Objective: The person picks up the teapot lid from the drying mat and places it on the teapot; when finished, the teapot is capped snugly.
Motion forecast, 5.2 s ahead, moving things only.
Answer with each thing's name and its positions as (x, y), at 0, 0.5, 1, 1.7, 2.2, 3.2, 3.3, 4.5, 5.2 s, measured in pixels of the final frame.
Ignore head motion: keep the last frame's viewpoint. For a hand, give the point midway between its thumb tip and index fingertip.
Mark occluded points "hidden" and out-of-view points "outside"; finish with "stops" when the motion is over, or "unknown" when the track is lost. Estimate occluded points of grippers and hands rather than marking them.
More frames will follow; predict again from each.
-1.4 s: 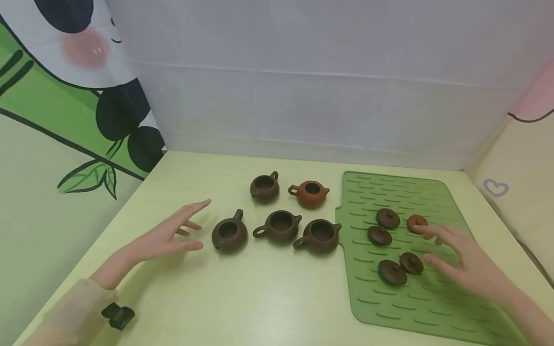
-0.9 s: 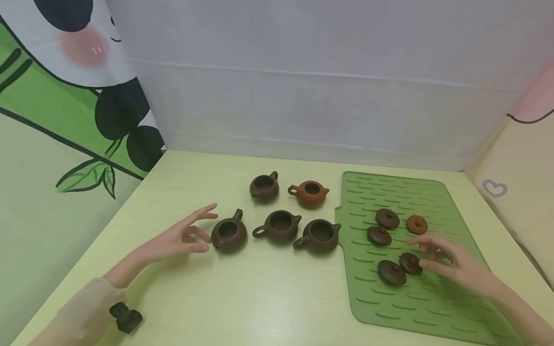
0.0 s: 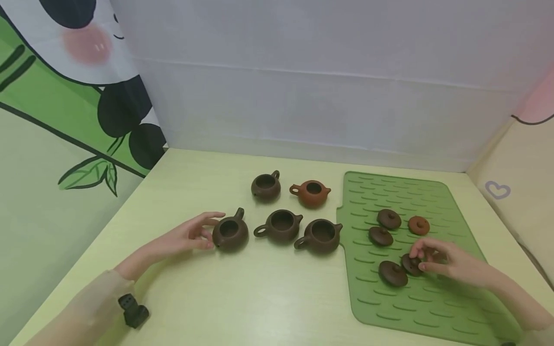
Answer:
dark brown teapot lid: (412, 264) (413, 265) (409, 242) (340, 217) (296, 208) (230, 218) (229, 220) (228, 229) (228, 228)
right hand: (406, 262) (407, 263) (402, 239) (338, 215) (294, 208) (226, 215) (224, 217) (223, 222) (223, 223)

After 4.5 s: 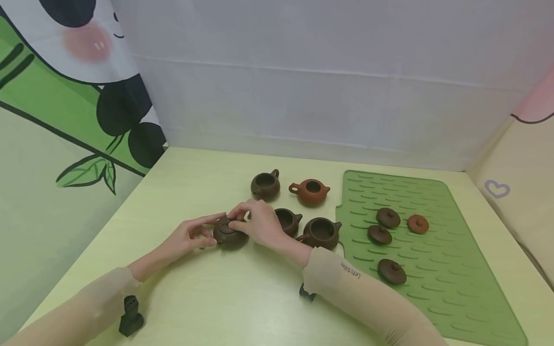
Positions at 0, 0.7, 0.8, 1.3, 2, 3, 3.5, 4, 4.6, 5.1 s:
left hand: (213, 227) (213, 228) (213, 227) (213, 228) (212, 227) (205, 208) (244, 207) (266, 210) (267, 217) (268, 216)
right hand: (222, 221) (222, 221) (222, 221) (222, 221) (251, 217) (350, 225) (382, 233) (389, 247) (386, 259) (386, 266)

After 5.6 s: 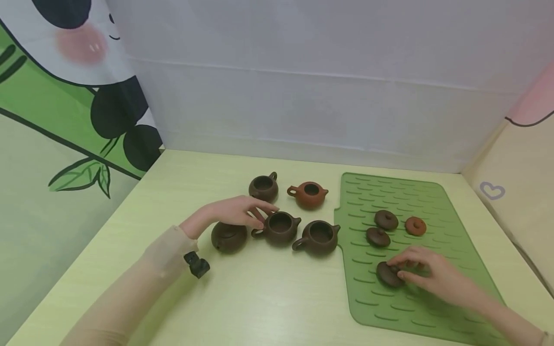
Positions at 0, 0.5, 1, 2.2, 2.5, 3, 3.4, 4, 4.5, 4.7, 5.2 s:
dark brown teapot lid: (390, 275) (387, 268) (361, 229) (286, 205) (282, 212) (280, 220) stops
right hand: (384, 269) (379, 262) (354, 226) (284, 204) (279, 208) (275, 217) (273, 219) (273, 219) (276, 220) (284, 219) (330, 210)

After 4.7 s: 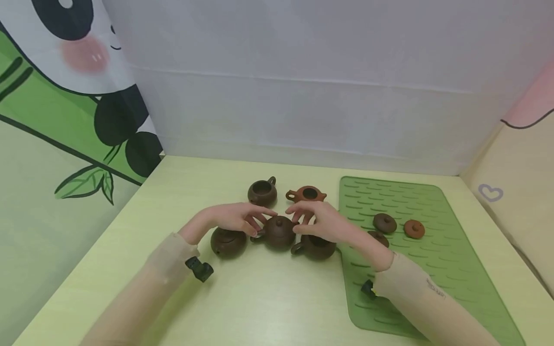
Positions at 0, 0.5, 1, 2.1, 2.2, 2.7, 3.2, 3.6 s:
dark brown teapot lid: (377, 239) (377, 239) (377, 239) (377, 239) (377, 239) (376, 240) (373, 238) (364, 234)
left hand: (260, 225) (277, 215) (302, 219) (302, 228) stops
right hand: (283, 222) (328, 214) (365, 203) (372, 234) (373, 234) (372, 237) (368, 236) (359, 231)

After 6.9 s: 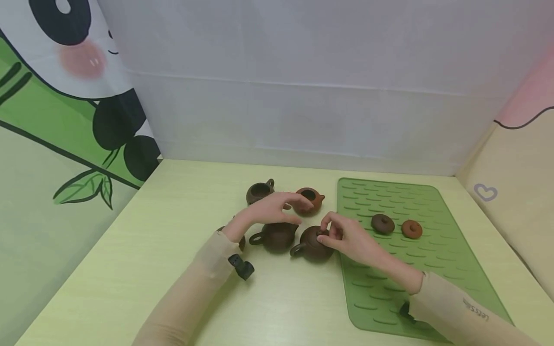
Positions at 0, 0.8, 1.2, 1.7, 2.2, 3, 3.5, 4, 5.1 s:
left hand: (298, 213) (243, 177) (244, 189) (245, 193) stops

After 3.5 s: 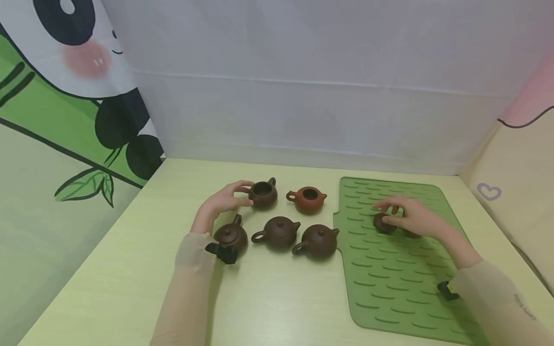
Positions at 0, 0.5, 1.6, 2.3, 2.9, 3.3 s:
dark brown teapot lid: (384, 223) (384, 222) (382, 218) (332, 179) (291, 165) (269, 171)
right hand: (370, 214) (377, 219) (376, 214) (327, 176) (287, 161) (266, 166)

